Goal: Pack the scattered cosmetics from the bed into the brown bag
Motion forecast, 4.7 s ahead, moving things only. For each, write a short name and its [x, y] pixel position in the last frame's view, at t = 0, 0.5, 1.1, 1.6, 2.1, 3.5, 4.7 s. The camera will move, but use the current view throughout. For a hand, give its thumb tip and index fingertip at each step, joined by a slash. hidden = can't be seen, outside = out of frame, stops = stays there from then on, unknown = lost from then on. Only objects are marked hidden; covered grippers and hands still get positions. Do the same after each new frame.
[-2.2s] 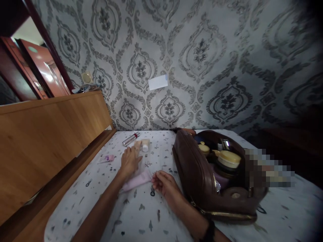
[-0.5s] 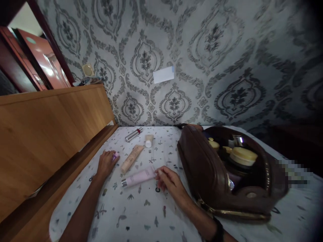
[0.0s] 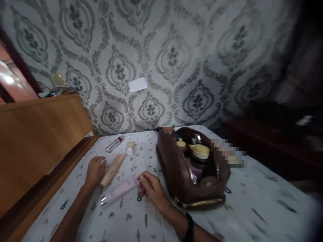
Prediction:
silver bottle with red band: [115, 143] [119, 141] [116, 146] [130, 161] [138, 161] [133, 167] [137, 169]
left hand: [105, 161]/[107, 159] [114, 147]/[112, 143] [118, 145]/[118, 147] [137, 171]/[135, 167] [117, 165]/[118, 166] [131, 165]/[130, 161] [131, 168]/[128, 166]
right hand: [139, 175]/[139, 183] [139, 177]/[141, 187] [139, 176]/[141, 186] [138, 178]/[137, 175] [143, 171]/[144, 172] [136, 184]/[137, 176] [136, 183]/[138, 173]

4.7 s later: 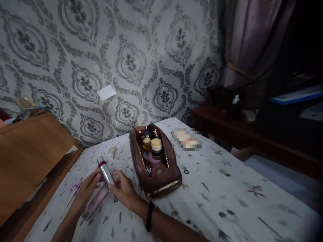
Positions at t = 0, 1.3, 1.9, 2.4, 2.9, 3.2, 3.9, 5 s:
silver bottle with red band: [106, 173] [115, 177] [145, 176] [148, 160] [151, 145] [146, 142] [145, 151] [144, 155]
left hand: [102, 174]/[103, 172] [112, 165]/[114, 158] [109, 184]/[109, 175] [99, 201]/[101, 192] unknown
right hand: [107, 186]/[110, 176] [118, 203]/[118, 195] [153, 192]/[149, 185] unknown

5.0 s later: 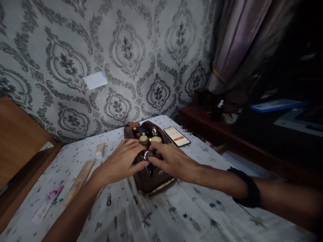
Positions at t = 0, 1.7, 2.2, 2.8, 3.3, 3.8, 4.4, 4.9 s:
pink tube with silver cap: [94, 194] [94, 194] [94, 204] [117, 201] [117, 179] [167, 143] [143, 131] [135, 132]
left hand: [148, 162]/[148, 154] [94, 199]/[92, 188] [99, 196]/[98, 192] [120, 210]/[120, 192] [123, 183]/[120, 169] [156, 147]/[151, 142] [137, 154]/[137, 149] [137, 154]/[137, 149]
right hand: [149, 157]/[149, 155] [136, 220]/[140, 230] [135, 214]/[137, 227] [131, 234]/[126, 221] [137, 224]/[131, 207] [191, 151]/[184, 139] [149, 131]/[144, 128] [139, 134]/[136, 130]

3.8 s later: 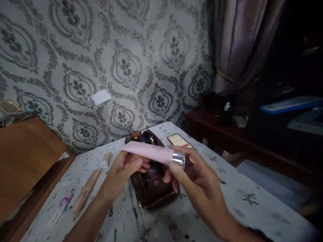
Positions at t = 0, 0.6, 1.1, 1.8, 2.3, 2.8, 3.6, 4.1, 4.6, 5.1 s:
pink tube with silver cap: [154, 153] [137, 141] [133, 143] [134, 138] [137, 142] [138, 143] [137, 140] stops
long peach tube: [87, 191] [87, 191] [87, 191] [87, 191] [87, 191] [87, 191] [87, 191] [89, 181] [87, 187] [105, 182]
left hand: [141, 157]/[141, 152] [131, 164]/[132, 159] [131, 164]/[132, 160] [132, 164]/[134, 160] [132, 164]/[134, 160] [128, 166]/[131, 159] [101, 173]/[104, 171] [90, 184]/[88, 180] [88, 188]/[87, 188] [102, 179]/[106, 176]
right hand: [169, 162]/[166, 149] [141, 141]/[137, 139] [136, 145]/[133, 141] [137, 140]/[135, 137] [140, 141]/[138, 138] [139, 139]/[139, 137] [134, 131]/[136, 136] unknown

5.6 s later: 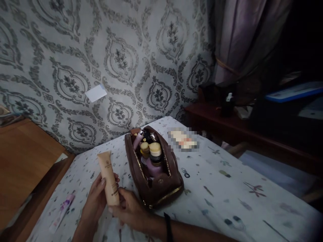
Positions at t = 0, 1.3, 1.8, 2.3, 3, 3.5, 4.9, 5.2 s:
long peach tube: [109, 179] [138, 167] [147, 145] [155, 145] [142, 149] [140, 149] [138, 133] [133, 136]
left hand: [106, 178]/[111, 174] [128, 157]/[128, 144] [131, 147]/[127, 135] [131, 152]/[131, 145] [131, 154]/[132, 147] [132, 154]/[133, 145] [123, 139]/[121, 134] [120, 141]/[120, 135]
right hand: [106, 212]/[108, 199] [142, 187]/[138, 181] [155, 159]/[154, 151] [164, 144]/[163, 144] [143, 144]/[148, 149] [139, 140]/[145, 145] [173, 117]/[166, 124] [158, 130]/[158, 124]

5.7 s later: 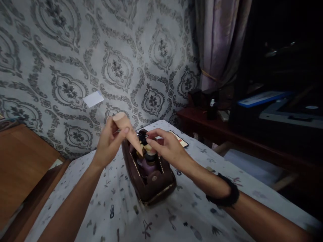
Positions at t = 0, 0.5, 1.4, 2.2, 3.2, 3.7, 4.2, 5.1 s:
long peach tube: [129, 133] [138, 145] [135, 143] [130, 140] [139, 147] [139, 153] [139, 159] hidden
left hand: [128, 128]/[124, 122] [139, 144]/[138, 142] [138, 140]/[134, 138] [131, 141]/[130, 133] [137, 148]/[139, 145] [137, 150]/[140, 149] [133, 152]/[136, 154] [127, 159]/[125, 147]
right hand: [146, 141]/[145, 137] [155, 143]/[153, 143] [155, 145]/[152, 146] [147, 146]/[143, 142] [150, 150]/[146, 150] [144, 155]/[138, 155] [146, 154]/[142, 160] [150, 147]/[145, 143]

